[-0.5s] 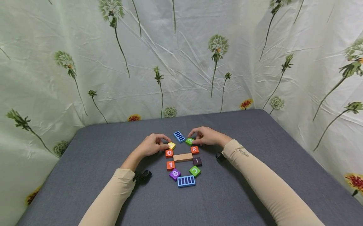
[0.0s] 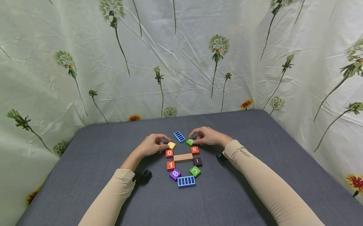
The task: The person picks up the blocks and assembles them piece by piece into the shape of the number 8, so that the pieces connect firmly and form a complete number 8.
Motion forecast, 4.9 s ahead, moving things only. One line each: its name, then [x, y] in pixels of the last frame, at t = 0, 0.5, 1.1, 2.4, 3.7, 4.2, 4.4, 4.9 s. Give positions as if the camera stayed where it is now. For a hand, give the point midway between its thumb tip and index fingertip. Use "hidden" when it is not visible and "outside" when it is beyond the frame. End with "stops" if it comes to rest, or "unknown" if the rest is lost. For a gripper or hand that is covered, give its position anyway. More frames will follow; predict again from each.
right hand: [189, 141] [189, 142] [189, 143] [189, 143] [187, 138] [181, 139] stops

